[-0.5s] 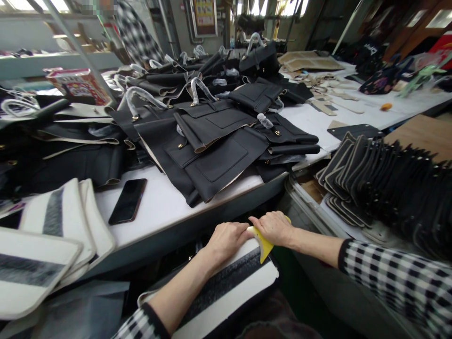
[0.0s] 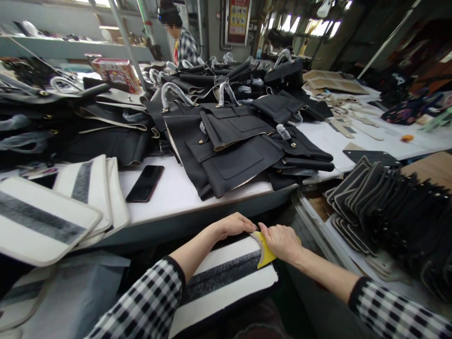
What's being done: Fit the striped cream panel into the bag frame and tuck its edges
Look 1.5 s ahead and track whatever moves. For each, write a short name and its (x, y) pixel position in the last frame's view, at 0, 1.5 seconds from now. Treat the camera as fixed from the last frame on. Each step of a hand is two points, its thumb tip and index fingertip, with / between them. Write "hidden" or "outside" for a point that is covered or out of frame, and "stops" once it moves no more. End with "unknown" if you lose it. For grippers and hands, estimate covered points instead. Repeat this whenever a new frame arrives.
yellow plastic scraper: (264, 249) (266, 231)
right hand: (261, 226)/(268, 237) (258, 236)/(255, 232)

